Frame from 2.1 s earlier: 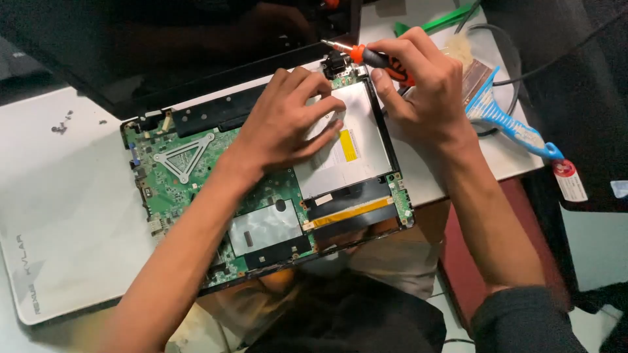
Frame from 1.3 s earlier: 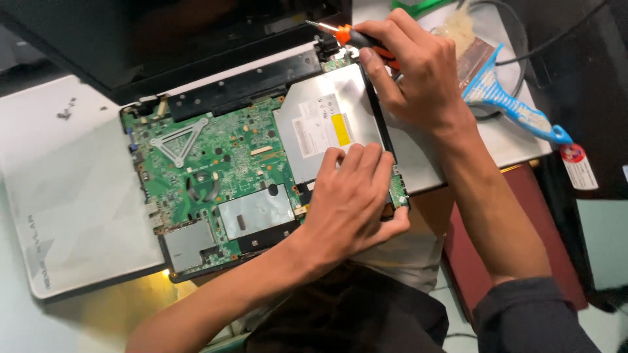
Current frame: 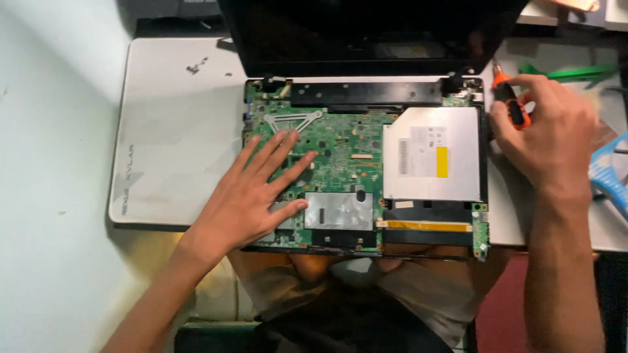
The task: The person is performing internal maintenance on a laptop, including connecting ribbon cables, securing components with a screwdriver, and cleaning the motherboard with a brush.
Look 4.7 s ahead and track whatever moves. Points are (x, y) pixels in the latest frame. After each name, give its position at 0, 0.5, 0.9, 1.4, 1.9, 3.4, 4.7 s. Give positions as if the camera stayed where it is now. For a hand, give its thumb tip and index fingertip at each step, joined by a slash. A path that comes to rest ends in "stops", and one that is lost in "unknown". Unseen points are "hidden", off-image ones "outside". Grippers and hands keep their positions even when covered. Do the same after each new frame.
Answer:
orange and black screwdriver: (505, 93) (478, 92) stops
black curved tweezers: hidden hidden hidden (533, 76) (516, 58) (482, 103) (487, 102)
left hand: (307, 203)/(313, 149) (302, 200)/(307, 149) (299, 199)/(306, 149) (314, 161)/(303, 143) (446, 78)/(460, 64) (437, 87)/(440, 82) (427, 84)/(441, 82)
right hand: (503, 103)/(516, 81) (511, 138)/(502, 85) (503, 114)/(509, 107) (530, 84)/(547, 55) (509, 67)/(507, 56) (481, 110)/(468, 97) (479, 107)/(472, 98)

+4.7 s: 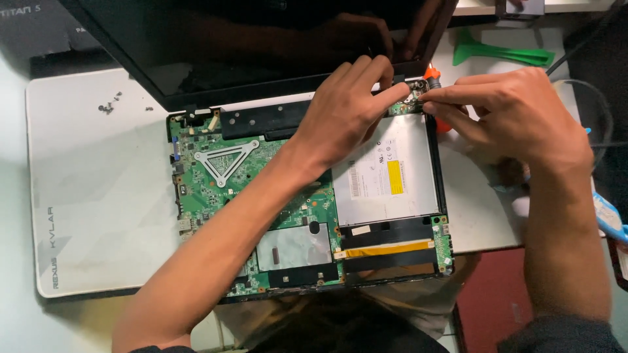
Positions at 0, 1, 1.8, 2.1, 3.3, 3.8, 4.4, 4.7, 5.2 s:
black curved tweezers: (446, 104) (445, 106) (445, 108) (444, 106) (441, 110) (437, 102) (439, 99) (437, 99) (427, 102)
left hand: (381, 93)/(395, 92) (384, 106)/(392, 94) (388, 110)/(394, 100) (390, 111)/(392, 103) (372, 107)/(386, 89) (372, 105)/(381, 99) (374, 109)/(383, 100) (375, 107)/(383, 99) (374, 103)/(380, 90)
right hand: (439, 110)/(431, 100) (443, 110)/(430, 102) (444, 109)/(430, 103) (436, 109)/(429, 101) (425, 116)/(421, 104) (421, 107)/(418, 96) (419, 102)/(420, 93) (417, 103)/(418, 94) (419, 105)/(407, 94)

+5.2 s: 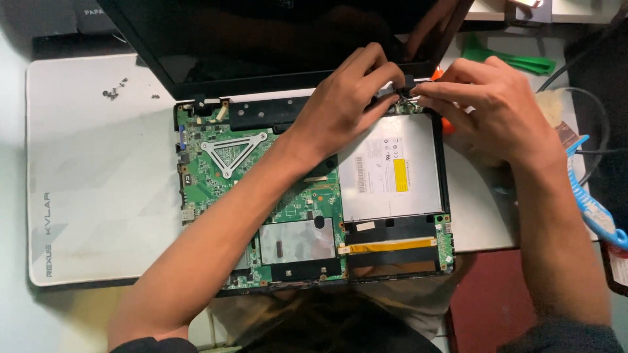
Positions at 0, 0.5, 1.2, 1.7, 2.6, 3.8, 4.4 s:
black curved tweezers: (440, 100) (442, 101) (442, 101) (445, 103) (444, 113) (444, 108) hidden
left hand: (388, 98)/(394, 85) (387, 99)/(396, 89) (387, 98)/(394, 91) (385, 99)/(393, 93) (388, 113)/(395, 104) stops

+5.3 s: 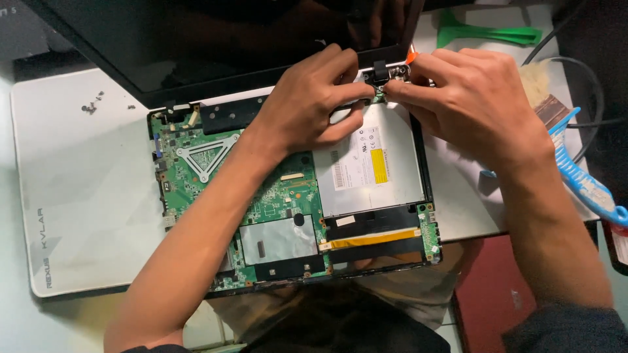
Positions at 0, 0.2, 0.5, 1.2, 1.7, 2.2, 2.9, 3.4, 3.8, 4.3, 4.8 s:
black curved tweezers: hidden hidden hidden hidden hidden (448, 48) (450, 44) (446, 41) (398, 84) (227, 130) (218, 123)
left hand: (357, 107)/(361, 97) (357, 104)/(363, 96) (358, 104)/(362, 95) (361, 105)/(361, 97) (360, 104)/(362, 96) (356, 111)/(362, 98) (362, 110)/(376, 89) (348, 82)/(368, 48) (149, 114)/(156, 104) (157, 137)/(154, 129) (159, 136)/(138, 135)
right hand: (404, 89)/(393, 85) (407, 89)/(394, 85) (406, 90)/(393, 85) (406, 87)/(395, 85) (403, 91)/(392, 79) (434, 47)/(430, 37) (433, 45)/(432, 28) (430, 47)/(426, 30) (397, 82)/(380, 68) (210, 127)/(185, 109) (212, 119)/(181, 111)

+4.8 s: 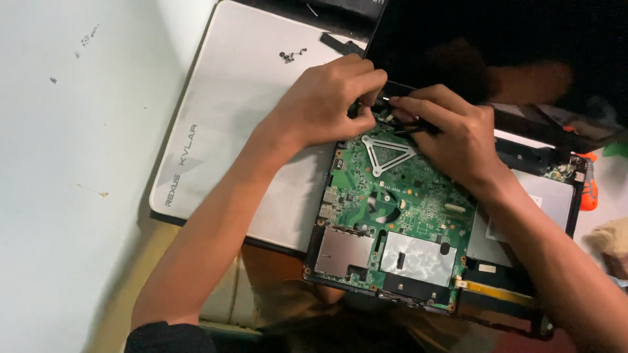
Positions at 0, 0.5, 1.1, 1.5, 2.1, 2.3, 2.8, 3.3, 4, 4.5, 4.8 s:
left hand: (367, 110)/(362, 102) (366, 108)/(380, 98) (370, 120)/(374, 115) (370, 121)/(381, 115) (371, 125)/(380, 118) (367, 124)/(381, 118) (367, 124)/(379, 118) (365, 123)/(371, 115) (378, 117)/(373, 115) stops
right hand: (409, 119)/(396, 99) (420, 125)/(394, 109) (430, 127)/(391, 114) (430, 130)/(401, 110) (430, 132)/(398, 111) (430, 130)/(398, 110) (425, 130)/(397, 103) (420, 130)/(395, 103) (420, 127)/(404, 104) (410, 120)/(404, 101) (412, 120)/(401, 103)

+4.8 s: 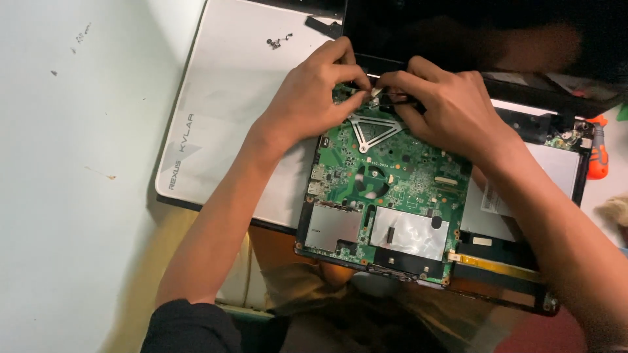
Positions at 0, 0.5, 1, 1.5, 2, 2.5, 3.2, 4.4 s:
black curved tweezers: (400, 99) (400, 95) (387, 95) (404, 107) (406, 117) (403, 125) (397, 110) (401, 118)
left hand: (362, 98)/(362, 92) (365, 99)/(362, 91) (356, 102)/(359, 88) (352, 82)/(357, 69) (355, 97)/(352, 94) (354, 95)/(354, 92) (350, 96)/(347, 86) (349, 97)/(353, 91)
right hand: (402, 96)/(388, 79) (400, 96)/(389, 79) (390, 96)/(384, 82) (396, 90)/(387, 76) (398, 102)/(368, 86) (400, 102)/(370, 90) (379, 82)/(371, 76) (388, 91)/(377, 90)

